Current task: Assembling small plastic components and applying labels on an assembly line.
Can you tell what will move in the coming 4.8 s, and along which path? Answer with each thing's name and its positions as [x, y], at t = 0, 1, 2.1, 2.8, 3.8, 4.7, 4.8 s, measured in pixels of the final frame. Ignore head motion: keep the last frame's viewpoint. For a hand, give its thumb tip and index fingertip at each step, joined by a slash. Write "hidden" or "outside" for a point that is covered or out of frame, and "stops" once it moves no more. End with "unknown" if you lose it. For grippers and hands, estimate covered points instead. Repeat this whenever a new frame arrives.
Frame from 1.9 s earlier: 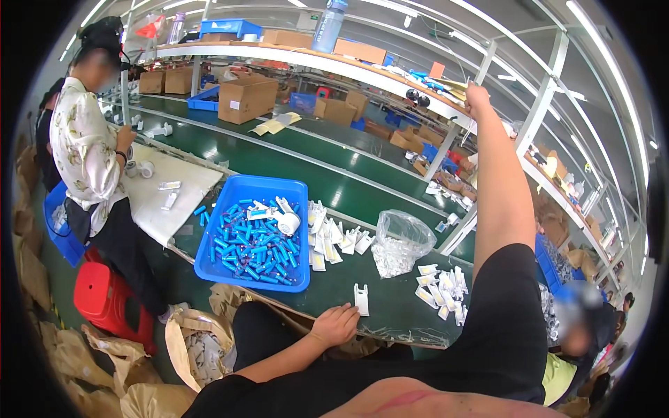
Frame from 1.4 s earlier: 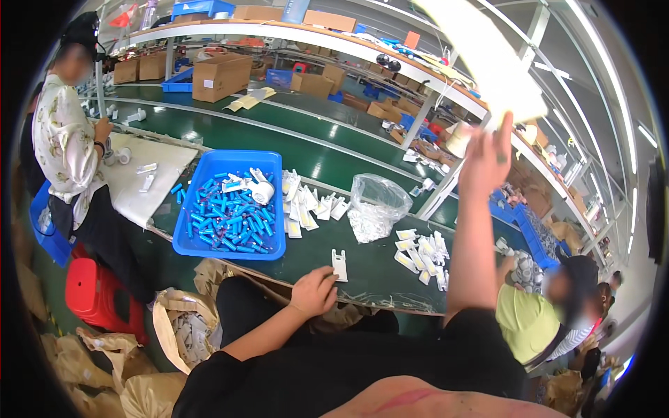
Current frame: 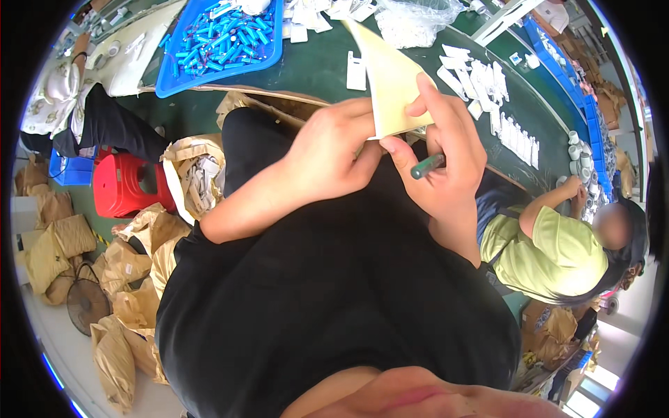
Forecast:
yellow label sheet: [391, 84] [362, 107] [253, 107] [221, 116] [386, 66] hidden hidden
blue tray of batteries: [222, 38] [222, 38] [222, 38] [222, 38] [227, 30] [214, 61] [214, 61]
green tweezers: [428, 166] [404, 190] [375, 75] [360, 77] [436, 87] hidden hidden
white mini fan head with wired battery: [254, 4] [254, 4] [254, 4] [254, 4] [254, 4] [242, 22] [242, 22]
left hand: [373, 140]/[401, 118] [348, 136]/[337, 133] [255, 129]/[256, 120] [179, 98]/[199, 80] [212, 60]/[217, 58] [210, 106]/[205, 98] [210, 106]/[204, 99]
right hand: [387, 134]/[410, 86] [371, 162]/[376, 159] [363, 74]/[365, 70] [350, 75]/[354, 71] [432, 78]/[432, 71] [322, 27]/[318, 8] [303, 25]/[303, 3]

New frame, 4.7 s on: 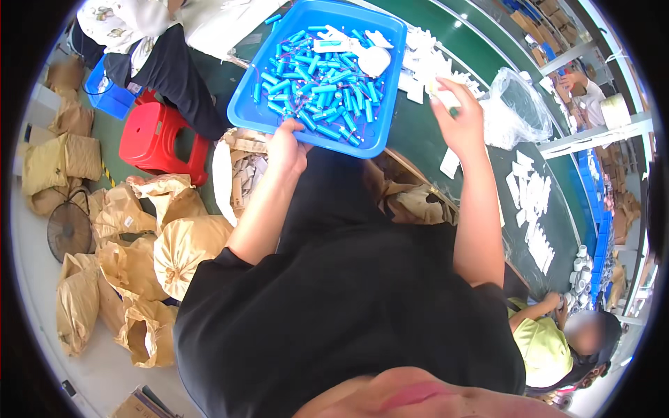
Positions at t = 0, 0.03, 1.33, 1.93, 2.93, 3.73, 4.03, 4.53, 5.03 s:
blue tray of batteries: [319, 78] [319, 78] [318, 79] [316, 77] [350, 77] [554, 208] [564, 202] [515, 146] [559, 220]
white mini fan head with wired battery: [374, 61] [374, 61] hidden hidden hidden hidden hidden [321, 43] hidden
white plastic handle casing: [337, 34] [337, 34] [335, 38] [338, 39] [473, 106] hidden hidden hidden hidden
left hand: [299, 123]/[294, 111] [299, 124]/[292, 111] [304, 124]/[292, 110] [306, 126]/[292, 113] [279, 130]/[279, 106] [488, 172]/[488, 149] [545, 140]/[534, 140] [226, 79]/[241, 85] [263, 82]/[271, 83]
right hand: [443, 107]/[446, 87] [426, 96]/[434, 72] [405, 54]/[401, 40] [373, 48]/[357, 40] [465, 122]/[469, 110] [561, 243]/[560, 231] [567, 240]/[563, 246] [525, 208]/[526, 205] [553, 212]/[547, 199]

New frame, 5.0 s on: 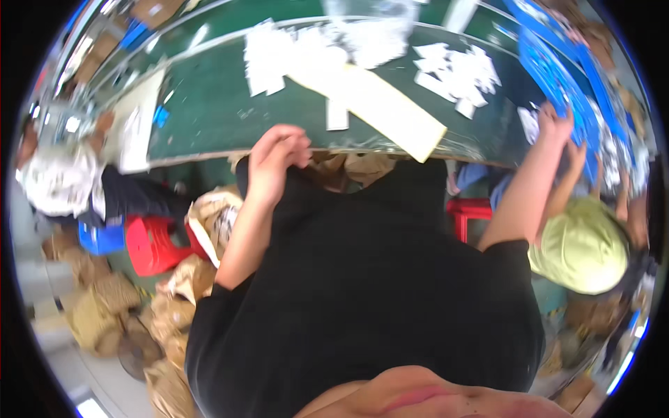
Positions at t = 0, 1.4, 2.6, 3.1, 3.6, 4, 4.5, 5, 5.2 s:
yellow label sheet: [376, 104] [349, 99] [353, 101] [400, 141] stops
blue tray of batteries: [556, 92] [514, 97] stops
green tweezers: hidden [425, 131] [418, 133] [416, 153] [434, 211] [431, 228] [415, 227] [392, 231] [389, 233]
white mini fan head with wired battery: hidden hidden [247, 59] [327, 160] [340, 228] [344, 247] [355, 257] [346, 255] [343, 254]
white plastic handle casing: hidden hidden hidden [374, 137] [393, 186] [396, 194] [387, 227] [386, 225] [382, 228]
left hand: [280, 144]/[288, 139] [295, 152]/[296, 143] [230, 73]/[254, 29] [291, 182]/[342, 103] [343, 238]/[365, 182] [347, 256]/[372, 207] [376, 260]/[372, 238] [371, 225]/[374, 229] [378, 228]/[376, 234]
right hand: [550, 90]/[540, 83] [401, 136]/[408, 100] [409, 123]/[415, 106] [377, 147]/[376, 132] [403, 173]/[403, 171] [409, 184]/[408, 178] [390, 209]/[374, 209] [369, 233]/[363, 190] [371, 235]/[360, 193]

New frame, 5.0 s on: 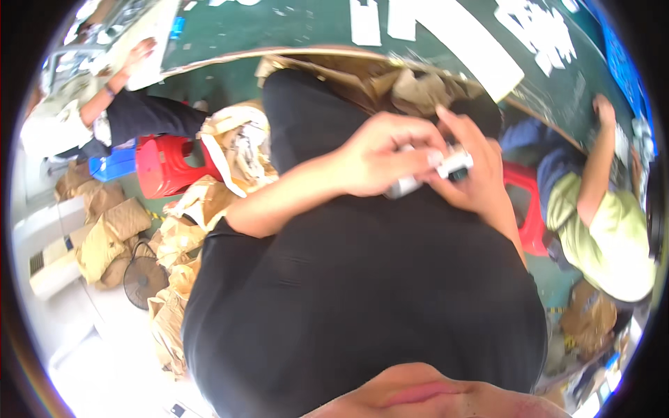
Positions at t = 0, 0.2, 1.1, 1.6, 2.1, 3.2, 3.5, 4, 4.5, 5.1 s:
green tweezers: [458, 175] [453, 176] [457, 173] [453, 172] hidden hidden hidden [471, 159] [483, 155] [496, 151]
white mini fan head with wired battery: [403, 184] [400, 181] [408, 179] [419, 180] [414, 173] [416, 150] [416, 149] [413, 148] [409, 163] [406, 165]
white plastic handle casing: [454, 164] [446, 167] [448, 153] [445, 153] [477, 146] [456, 153] [455, 150] [444, 150] [448, 153] [456, 152]
left hand: [439, 158]/[440, 163] [444, 164]/[438, 170] [444, 142]/[436, 158] [434, 133]/[426, 153] [441, 132]/[434, 147] [448, 163]/[439, 148] [447, 164]/[439, 150] [436, 156]/[429, 154] [446, 155]/[425, 161] [434, 128]/[441, 147]
right hand: [429, 168]/[440, 112] [429, 170]/[433, 114] [433, 162]/[446, 117] [419, 163]/[442, 126] [500, 146]/[474, 109] [464, 135]/[445, 108] [458, 136]/[443, 110] [445, 134]/[436, 109] [459, 126]/[437, 108] [487, 122]/[459, 102]

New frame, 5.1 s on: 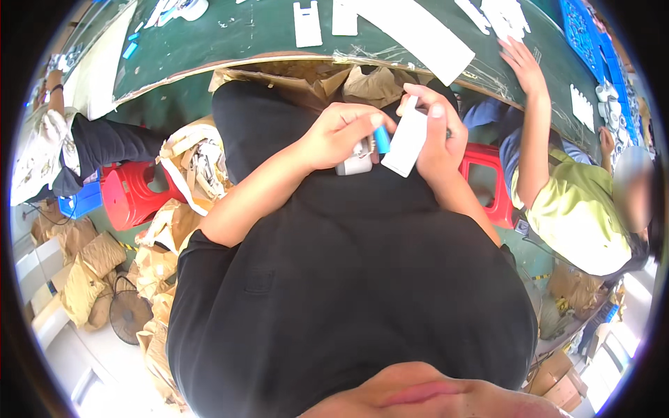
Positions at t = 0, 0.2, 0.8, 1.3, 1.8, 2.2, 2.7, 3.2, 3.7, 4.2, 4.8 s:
green tweezers: [447, 133] hidden hidden hidden hidden [491, 60] [420, 116] [451, 123] [469, 143] [447, 154] [424, 165]
white mini fan head with wired battery: [355, 160] [351, 155] [370, 133] [537, 75] [527, 55] [535, 66] hidden hidden hidden hidden hidden
white mini fan head with wired battery: [192, 8] [192, 8] [192, 8] [192, 8] [198, 11] outside [321, 18] [378, 84] [387, 206] [357, 182] [361, 187]
white plastic handle casing: [406, 139] [418, 121] [466, 16] stops
white plastic handle casing: [169, 14] [169, 14] [169, 14] hidden hidden hidden [358, 123] [422, 120] [452, 141] [419, 124] [399, 149]
left hand: [382, 119]/[391, 136] [376, 109]/[386, 124] [338, 66]/[367, 65] [338, 49]/[335, 37] [195, 19]/outside [197, 0]/outside outside [336, 72]/[348, 28] [391, 238]/[416, 158] [363, 190]/[374, 142] [387, 174]/[387, 168]
right hand: [434, 104]/[404, 90] [450, 81]/[421, 70] [383, 117]/[383, 68] [517, 69]/[527, 61] [519, 59]/[535, 58] [479, 47]/[484, 34] [402, 137]/[353, 65] [422, 131]/[412, 62] [440, 171]/[410, 93] [428, 154]/[368, 86] [404, 165]/[368, 125]

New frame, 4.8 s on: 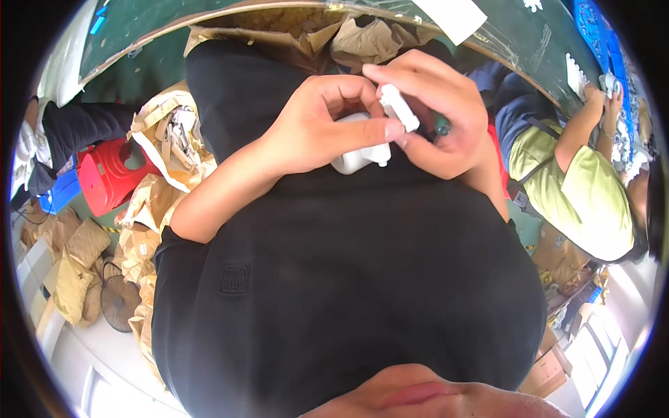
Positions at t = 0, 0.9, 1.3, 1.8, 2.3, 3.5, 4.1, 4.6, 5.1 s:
green tweezers: [440, 125] [426, 128] [413, 124] [459, 115] [442, 105] hidden hidden hidden [403, 65]
white mini fan head with wired battery: [359, 149] [364, 136] [355, 139] [353, 136] [364, 133] [346, 112] [545, 64] [542, 40] [542, 40]
white plastic handle casing: [397, 109] [395, 101] [391, 106] [414, 88] [406, 88] [466, 72] [520, 204] [497, 111] [335, 72]
left hand: [392, 135]/[390, 127] [369, 104]/[376, 96] [365, 109]/[380, 102] [350, 83]/[370, 94] [377, 95]/[380, 72] [343, 48]/[359, 65] [564, 58]/[556, 52] [536, 32]/[540, 31] [324, 76]/[332, 65]
right hand: [413, 124]/[374, 72] [394, 128]/[369, 81] [383, 136]/[361, 87] [415, 111]/[415, 61] [397, 104]/[390, 55] [502, 49]/[456, 20] [551, 206]/[489, 134] [545, 115]/[525, 74] [370, 62]/[355, 35]

